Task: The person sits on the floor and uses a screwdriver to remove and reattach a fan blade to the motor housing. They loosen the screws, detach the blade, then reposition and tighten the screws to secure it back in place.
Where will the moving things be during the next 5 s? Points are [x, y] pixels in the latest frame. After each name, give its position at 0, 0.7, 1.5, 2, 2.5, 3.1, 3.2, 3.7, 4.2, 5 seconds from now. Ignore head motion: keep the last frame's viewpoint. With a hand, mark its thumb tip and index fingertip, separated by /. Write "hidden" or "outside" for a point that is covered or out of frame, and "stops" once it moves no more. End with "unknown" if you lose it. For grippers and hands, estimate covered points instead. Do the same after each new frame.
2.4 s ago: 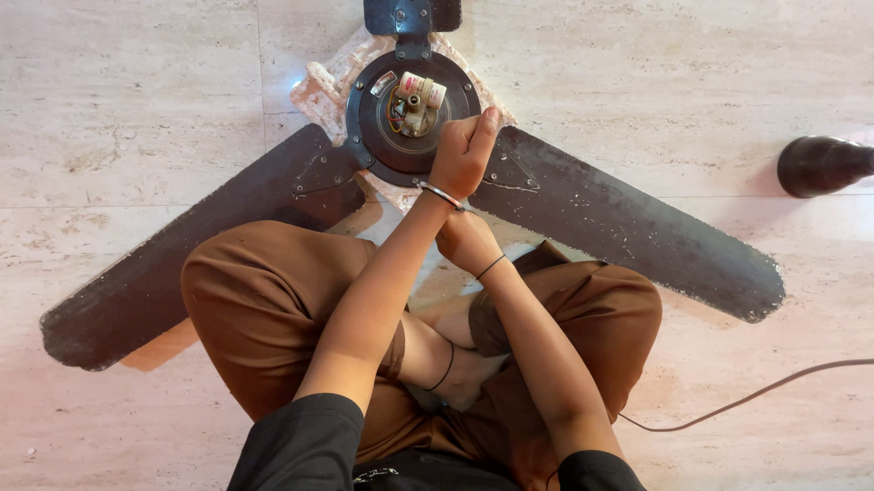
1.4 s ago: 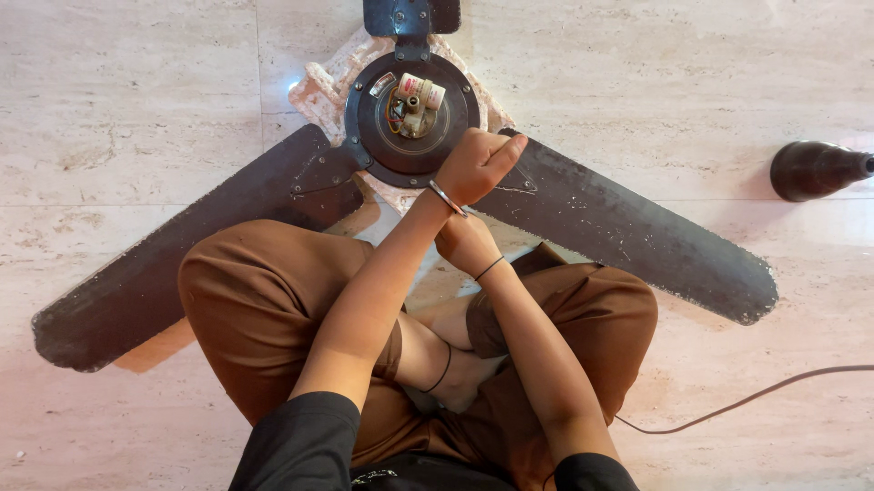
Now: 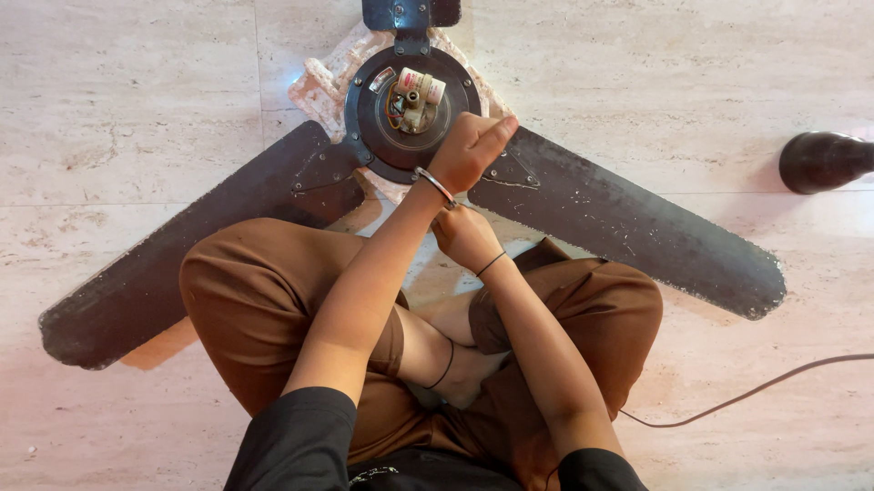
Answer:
left hand: [512, 120]/[481, 151] [481, 119]/[480, 156] [496, 110]/[481, 153] [499, 116]/[484, 156] [491, 137]/[490, 163] [482, 111]/[480, 153] [487, 111]/[481, 154] [479, 105]/[479, 146] [484, 97]/[479, 140] [461, 100]/[467, 142]
right hand: [435, 225]/[439, 223] [438, 227]/[443, 230] [439, 225]/[446, 229] [440, 224]/[447, 228] [433, 228]/[439, 226] [442, 225]/[449, 229] [443, 219]/[447, 218] [531, 209]/[518, 211] [535, 203]/[521, 207] [539, 201]/[527, 204]

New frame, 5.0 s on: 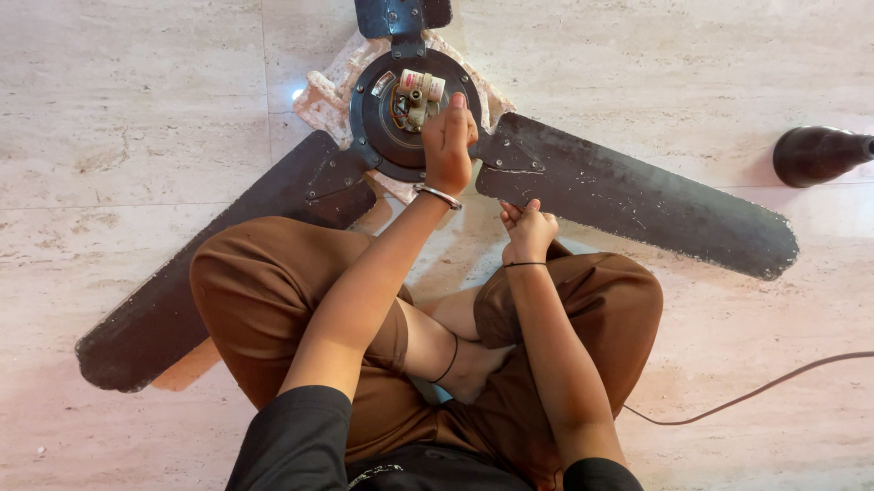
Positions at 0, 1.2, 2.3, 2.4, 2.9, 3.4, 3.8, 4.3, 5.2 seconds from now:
black-handled screwdriver: hidden hidden [275, 167] [231, 185] [260, 226] [283, 255] [348, 212] [439, 280] [428, 304]
left hand: [456, 99]/[464, 140] [502, 97]/[488, 142] [159, 133]/[234, 187] [106, 150]/[182, 198] [167, 180]/[205, 227] [194, 208]/[231, 253] [266, 206]/[286, 238] [441, 233]/[447, 259] [417, 308]/[411, 295]
right hand: [536, 199]/[525, 203] [537, 197]/[526, 201] [541, 174]/[530, 180] [525, 170]/[514, 180] [425, 222]/[441, 217] [425, 205]/[446, 199] [422, 201]/[435, 203] [437, 315]/[450, 290] [432, 304]/[437, 298]

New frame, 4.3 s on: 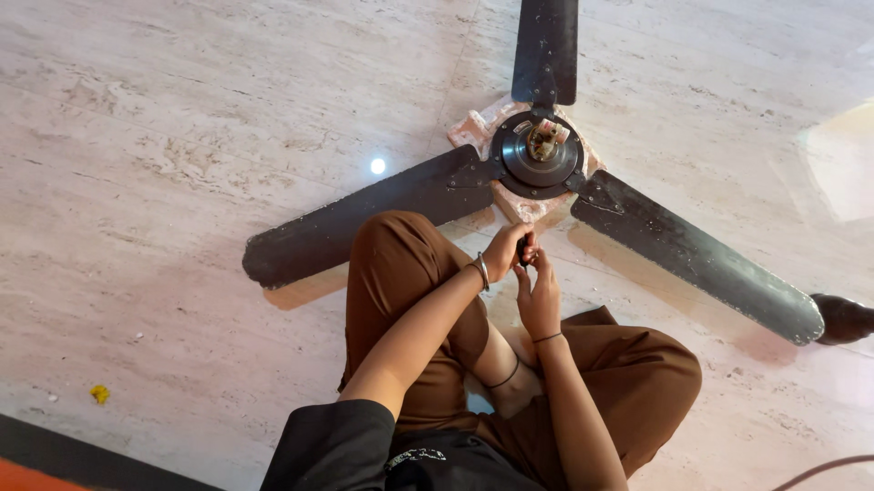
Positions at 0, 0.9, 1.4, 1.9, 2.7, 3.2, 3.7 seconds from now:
black-handled screwdriver: [523, 251] [485, 311] [479, 301] [484, 294] [532, 267] [678, 287] [665, 130]
left hand: [529, 224]/[529, 243] [477, 310]/[472, 303] [460, 318]/[452, 306] [493, 474]/[487, 460] [512, 404]/[507, 400] [277, 325]/[280, 332] [332, 301]/[330, 292]
right hand: [517, 271]/[535, 248] [491, 309]/[494, 310] [482, 300]/[486, 298] [494, 303]/[493, 296] [522, 266]/[532, 260] [638, 270]/[656, 256] [629, 137]/[653, 121]

